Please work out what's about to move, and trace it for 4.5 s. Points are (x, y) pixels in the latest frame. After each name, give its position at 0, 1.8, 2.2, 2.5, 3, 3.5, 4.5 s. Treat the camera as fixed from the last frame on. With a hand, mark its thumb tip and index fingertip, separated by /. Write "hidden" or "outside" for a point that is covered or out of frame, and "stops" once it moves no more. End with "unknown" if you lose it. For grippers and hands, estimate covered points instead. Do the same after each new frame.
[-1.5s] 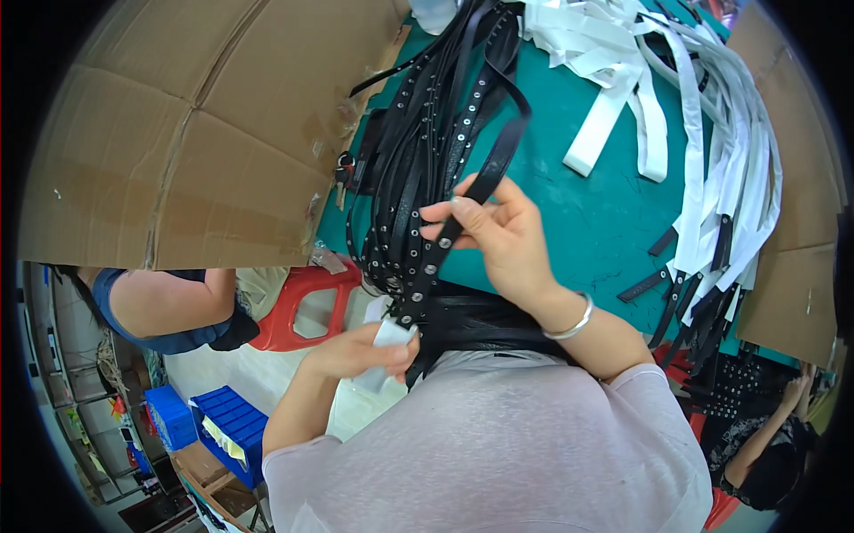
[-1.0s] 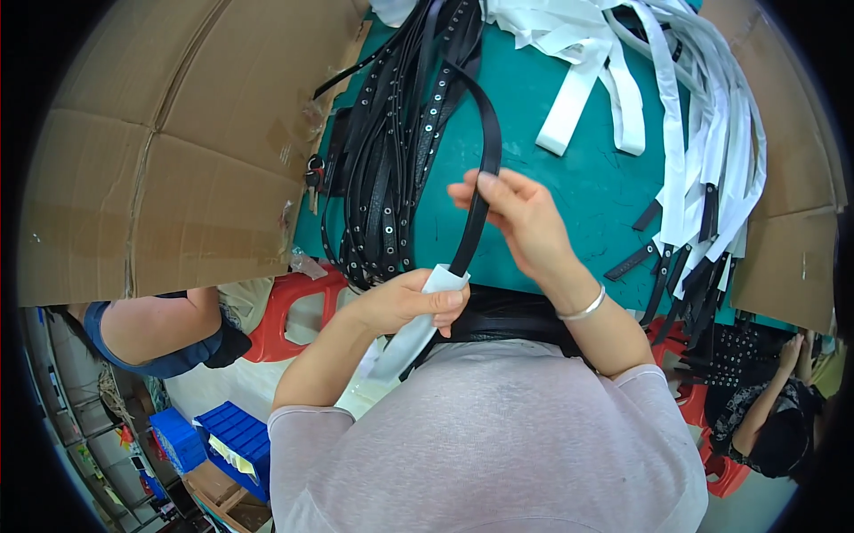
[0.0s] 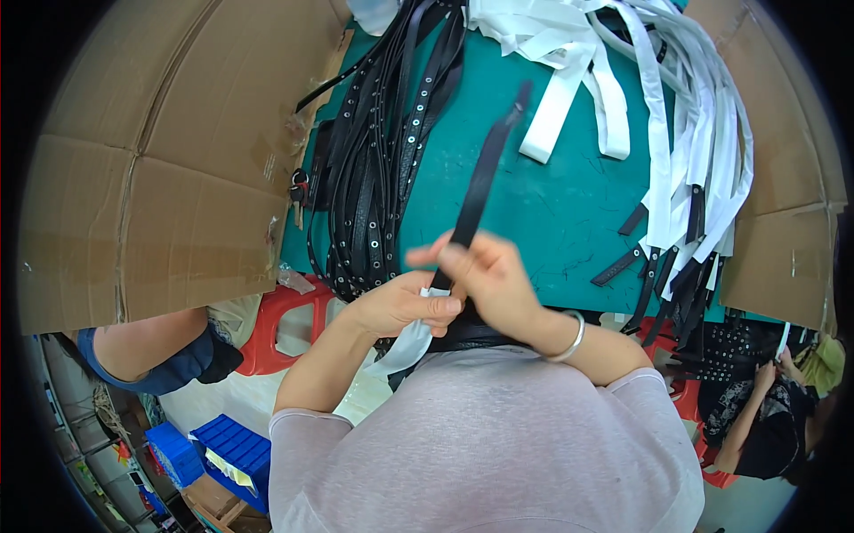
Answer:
black belt with eyelets: (466, 229) hidden (683, 21) hidden hidden hidden hidden
long white belt sleeve: (410, 345) (731, 116) (759, 120) (724, 165) stops
long white belt sleeve: (552, 117) (552, 117) (557, 88) (536, 118) (444, 293) (358, 380) (467, 307)
black belt with eyelets: hidden hidden hidden hidden hidden (400, 191) (532, 150)
left hand: (455, 304)/(451, 307) (545, 276)/(577, 244) (558, 141)/(546, 107) (520, 166)/(505, 136) (363, 220)/(401, 216) (136, 494)/(144, 502) (490, 276)/(492, 270)
right hand: (450, 238)/(435, 238) (665, 88)/(663, 40) unknown

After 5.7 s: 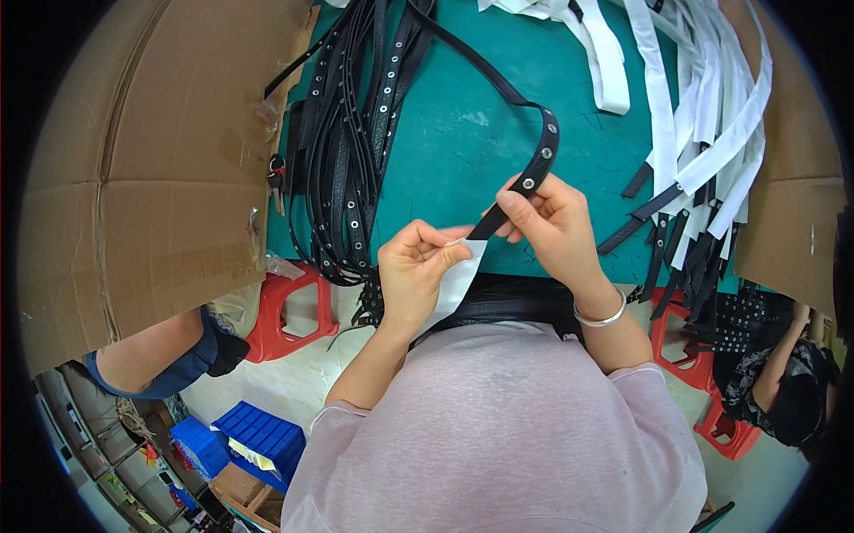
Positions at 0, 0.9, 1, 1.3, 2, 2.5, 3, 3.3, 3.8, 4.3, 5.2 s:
long white belt sleeve: (451, 288) (394, 312) (391, 316) (373, 313) (363, 322) (361, 315) (356, 311) (362, 311) (373, 291) (683, 70) hidden
black belt with eyelets: (540, 113) (435, 134) (438, 142) (427, 160) (424, 166) (426, 182) (429, 196) (462, 194) (467, 146) hidden hidden
left hand: (468, 248)/(450, 244) (410, 235)/(398, 241) (414, 244)/(401, 247) (388, 244)/(374, 247) (383, 258)/(369, 264) (394, 242)/(376, 250) (390, 233)/(371, 239) (405, 229)/(388, 233) (435, 169)/(404, 175) unknown
right hand: (503, 194)/(501, 198) (425, 218)/(416, 212) (447, 148)/(429, 150) (407, 232)/(402, 226) (397, 219)/(387, 212) (430, 151)/(413, 149) (408, 225)/(393, 221) (508, 93)/(453, 91) (477, 109)/(416, 102) (666, 34)/(653, 46) (502, 93)/(500, 94)

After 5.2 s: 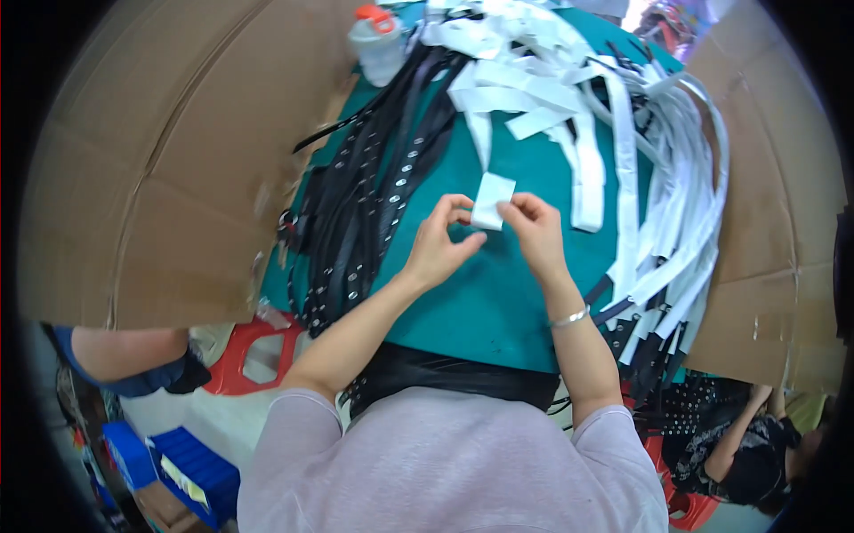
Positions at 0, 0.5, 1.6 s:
long white belt sleeve: (491, 200) (313, 361) (415, 352)
left hand: (476, 235)/(468, 210) (146, 489)/(169, 502) (437, 319)/(435, 309)
right hand: (499, 207)/(496, 207) (376, 248)/(382, 240) (496, 270)/(491, 273)

